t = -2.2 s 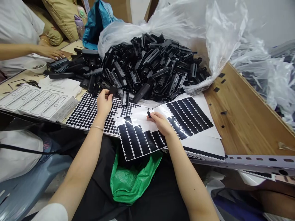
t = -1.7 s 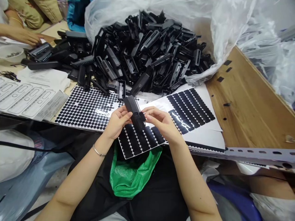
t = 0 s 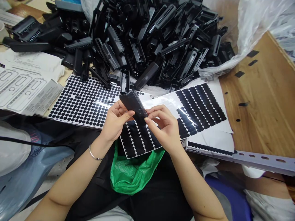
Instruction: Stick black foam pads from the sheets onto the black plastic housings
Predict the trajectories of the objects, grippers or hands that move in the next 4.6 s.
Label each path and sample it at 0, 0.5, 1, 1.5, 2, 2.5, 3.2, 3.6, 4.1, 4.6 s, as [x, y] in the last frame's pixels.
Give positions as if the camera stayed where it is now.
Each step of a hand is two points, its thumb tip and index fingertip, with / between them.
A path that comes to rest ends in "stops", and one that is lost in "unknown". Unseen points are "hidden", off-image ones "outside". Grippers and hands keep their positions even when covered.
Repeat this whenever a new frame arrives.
black plastic housing: [134, 107] [136, 109] [134, 108] [126, 103] [126, 101] [113, 102] [123, 99] [124, 100] stops
left hand: [138, 111]/[128, 110] [139, 116]/[129, 114] [136, 112]/[126, 110] [125, 102]/[120, 102] [127, 102]/[121, 101] [108, 96]/[111, 101] [128, 101]/[120, 99] [129, 102]/[122, 101] stops
right hand: [145, 118]/[147, 121] [145, 117]/[147, 122] [141, 117]/[150, 125] [142, 123]/[139, 113] [136, 124]/[131, 111] [137, 106]/[132, 103] [138, 89]/[138, 93] [131, 97]/[132, 102] [133, 97]/[133, 102] [132, 98]/[137, 103]

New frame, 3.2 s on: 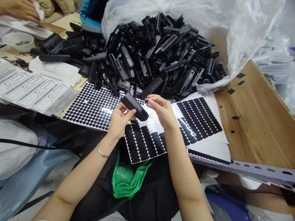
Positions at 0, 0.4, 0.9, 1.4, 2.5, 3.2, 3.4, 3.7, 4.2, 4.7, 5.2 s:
black plastic housing: [152, 88] [152, 88] [152, 88] [152, 88] [152, 88] [140, 98] [126, 104] [127, 103] [131, 105] [134, 108] [135, 109]
left hand: [139, 108]/[130, 106] [139, 110]/[131, 108] [139, 111]/[132, 108] [139, 111]/[132, 108] [145, 159]/[151, 153] [133, 105]/[132, 102] [130, 104]/[125, 102] [129, 103]/[124, 102] [135, 108]/[129, 104] [139, 111]/[134, 108] [140, 113]/[136, 108]
right hand: [146, 99]/[145, 102] [142, 105]/[141, 109] [142, 106]/[142, 110] [142, 106]/[145, 111] [147, 98]/[150, 97] [139, 103]/[142, 105] [136, 107]/[135, 107] [137, 109]/[134, 110] [139, 104]/[140, 105] [142, 109]/[142, 113] [141, 110]/[142, 113]

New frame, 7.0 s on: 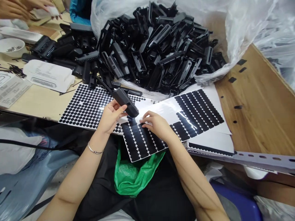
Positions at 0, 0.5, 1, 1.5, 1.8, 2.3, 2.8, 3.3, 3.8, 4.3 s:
black plastic housing: [126, 103] [133, 108] [147, 125] [143, 114] stops
sheet of oblong black foam pads: [171, 125] [174, 126] [174, 130] stops
left hand: [130, 105]/[124, 102] [138, 108]/[132, 104] [151, 127]/[148, 120] [148, 115]/[141, 112] [149, 117]/[141, 113] [149, 118]/[141, 116] stops
right hand: [141, 124]/[140, 124] [146, 117]/[147, 119] [148, 109]/[150, 112] [155, 119]/[153, 123] [152, 120]/[152, 123] [152, 122]/[151, 125] [152, 123]/[153, 127] [151, 122]/[151, 126] stops

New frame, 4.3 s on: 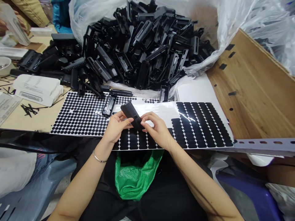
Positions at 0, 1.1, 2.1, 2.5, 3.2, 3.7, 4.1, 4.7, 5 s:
black plastic housing: [133, 116] [133, 117] [127, 160] hidden hidden hidden hidden hidden hidden
black plastic housing: [109, 104] [109, 104] [108, 107] [108, 107] [119, 108] [116, 106] stops
left hand: [136, 118]/[130, 115] [135, 120]/[131, 116] [112, 110]/[109, 104] [106, 99]/[109, 105] [120, 106]/[121, 103] [122, 107]/[117, 103] stops
right hand: [140, 121]/[141, 125] [140, 121]/[140, 119] [136, 172]/[137, 161] [137, 109]/[135, 111] [137, 99]/[136, 100] [123, 104]/[126, 108] [124, 105]/[126, 109] [123, 106]/[132, 109] [121, 106]/[121, 105]

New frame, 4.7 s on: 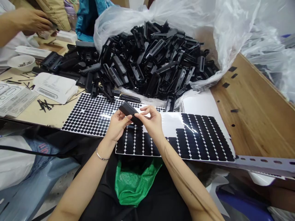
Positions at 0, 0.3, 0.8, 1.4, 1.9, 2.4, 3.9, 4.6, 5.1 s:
black plastic housing: [131, 114] [130, 113] [125, 110] [127, 112] [128, 112] [131, 114] [131, 114] [152, 146] [143, 158]
left hand: [134, 114]/[129, 111] [133, 114]/[128, 110] [125, 108]/[119, 108] [128, 109]/[121, 109] [129, 111]/[123, 109] [133, 113]/[127, 109] [133, 115]/[125, 111] [146, 149]/[150, 137] [142, 137]/[144, 132]
right hand: [135, 112]/[142, 115] [132, 112]/[131, 110] [142, 128]/[140, 130] [144, 129]/[138, 127] [141, 123]/[138, 123] [140, 119]/[142, 123] [136, 122]/[145, 114] [150, 110]/[146, 103] [137, 104]/[133, 100]

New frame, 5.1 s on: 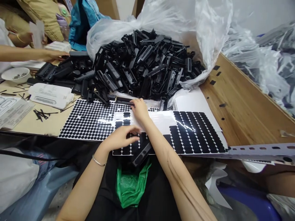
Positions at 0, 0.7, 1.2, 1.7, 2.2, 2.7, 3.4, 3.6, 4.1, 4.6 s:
black plastic housing: [125, 101] [130, 123] [125, 123] [128, 121] [129, 124] [137, 124] stops
left hand: [138, 137]/[141, 133] [133, 125]/[128, 115] [130, 118]/[124, 119] [131, 120]/[126, 116] [132, 122]/[126, 119] [139, 125]/[134, 120] [140, 130]/[137, 120] [140, 129]/[137, 119] [139, 128]/[138, 118] [138, 129]/[137, 122]
right hand: [132, 106]/[128, 103] [137, 117]/[134, 117] [142, 134]/[142, 136] [145, 133]/[144, 135] [146, 128]/[144, 131] [143, 125]/[144, 129] [138, 119]/[139, 123] stops

